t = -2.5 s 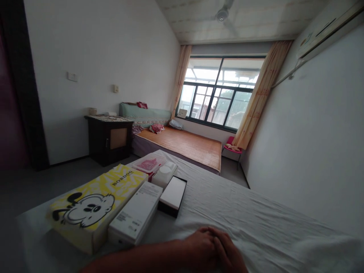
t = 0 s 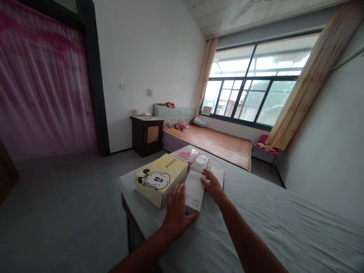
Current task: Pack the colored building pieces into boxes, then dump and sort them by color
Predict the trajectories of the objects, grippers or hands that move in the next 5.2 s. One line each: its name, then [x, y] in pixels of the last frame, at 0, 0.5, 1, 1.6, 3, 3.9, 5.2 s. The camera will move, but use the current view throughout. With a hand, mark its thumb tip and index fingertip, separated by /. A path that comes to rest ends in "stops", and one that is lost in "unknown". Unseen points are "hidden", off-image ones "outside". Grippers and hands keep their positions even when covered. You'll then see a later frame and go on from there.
white phone box tray: [193, 201] [190, 211] [190, 196] [190, 188] [232, 201] [249, 246] [239, 175]
white phone box cover with label: [194, 190] [191, 195] [194, 174] [253, 197] [302, 195] [254, 236] [241, 170]
blue building pieces: hidden hidden [189, 194] [193, 185] [205, 193] [204, 198] [204, 198]
left hand: [194, 214]/[184, 186] [189, 225]/[178, 191] [187, 212]/[174, 185] [187, 204]/[190, 179] [223, 218]/[222, 184] [212, 215]/[216, 196] [205, 181]/[213, 180]
right hand: [202, 179]/[202, 170] [199, 196]/[179, 186] [200, 186]/[194, 161] [255, 205]/[252, 197] [294, 201]/[305, 192] [274, 253]/[240, 213] [244, 178]/[244, 167]

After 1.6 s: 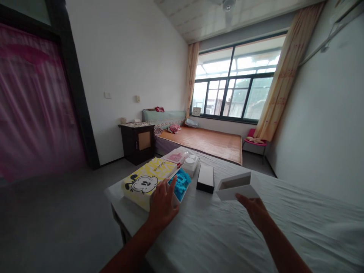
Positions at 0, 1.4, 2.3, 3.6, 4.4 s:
white phone box tray: [178, 187] [218, 193] [235, 232] [226, 169] hidden
white phone box cover with label: [237, 187] [276, 178] [238, 222] [227, 163] hidden
white molded plastic insert: [191, 161] [191, 161] [191, 161] [191, 161] [202, 154]
blue building pieces: [180, 184] [189, 190] [191, 200] stops
left hand: [176, 203]/[176, 179] [209, 210]/[205, 179] [200, 209]/[203, 191] [193, 179]/[201, 177] [191, 176]/[194, 173]
right hand: [238, 194]/[237, 187] [268, 184]/[278, 175] [256, 234]/[226, 203] [232, 171]/[231, 161] [202, 155]/[206, 150]

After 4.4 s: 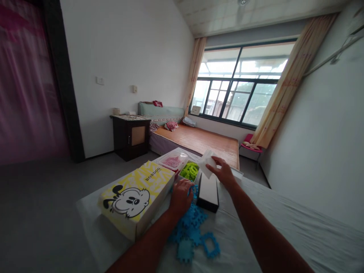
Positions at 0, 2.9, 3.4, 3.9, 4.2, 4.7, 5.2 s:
shallow white box: [189, 174] [192, 173] [192, 169] [193, 163] [258, 233] outside [263, 272]
white molded plastic insert: [206, 162] [263, 226] [262, 229] [263, 228] [305, 223] [274, 272] [267, 262]
lime green building pieces: [189, 171] [197, 172] [201, 187] [207, 210] stops
left hand: [191, 190]/[196, 186] [191, 168]/[187, 164] unknown
right hand: [207, 165]/[211, 158] [270, 236]/[267, 221] [268, 240]/[265, 222] [268, 237]/[267, 222] [321, 232]/[315, 220] outside/[269, 256] [264, 272]/[258, 252]

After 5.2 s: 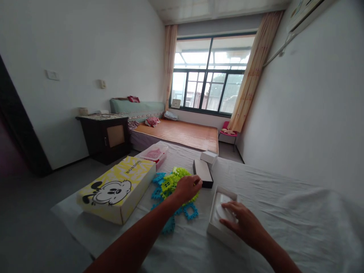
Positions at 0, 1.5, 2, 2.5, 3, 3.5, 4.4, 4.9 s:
black box: [203, 174] [201, 184] [208, 193] [206, 195] [174, 170] [167, 168] [201, 181] [212, 191]
flat white lid of the black box: [203, 171] [201, 176] [208, 186] [208, 182] [235, 182] [238, 195] [240, 186] [212, 193]
shallow white box: [223, 217] [219, 163] stops
white molded plastic insert: [226, 210] [219, 160] stops
white building pieces: hidden hidden hidden [204, 193] [173, 170] [168, 179] [165, 182] [165, 182]
left hand: [202, 182]/[200, 187] [193, 184]/[193, 188] [186, 176]/[188, 176] [194, 204]/[197, 172] [164, 182]/[163, 154] [155, 172]/[169, 164] [192, 193]/[189, 165] [207, 201]/[202, 177]
right hand: [223, 217]/[221, 206] [203, 189]/[202, 170] [199, 186]/[200, 170] [205, 189]/[198, 175] [234, 174]/[233, 174] [240, 189]/[239, 192] [241, 194]/[238, 186] [225, 205]/[217, 189]

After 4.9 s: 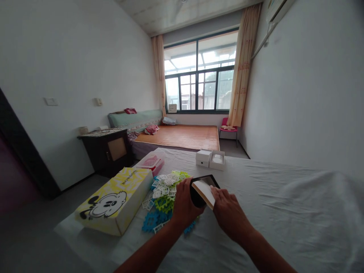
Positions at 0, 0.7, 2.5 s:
black box: [204, 191] [201, 190] [228, 163]
flat white lid of the black box: [205, 193] [199, 197] [228, 160]
left hand: [201, 202]/[193, 178] [198, 202]/[190, 182] [173, 186]/[179, 179]
right hand: [220, 203]/[211, 188] [204, 204]/[199, 187] [234, 156]/[235, 156]

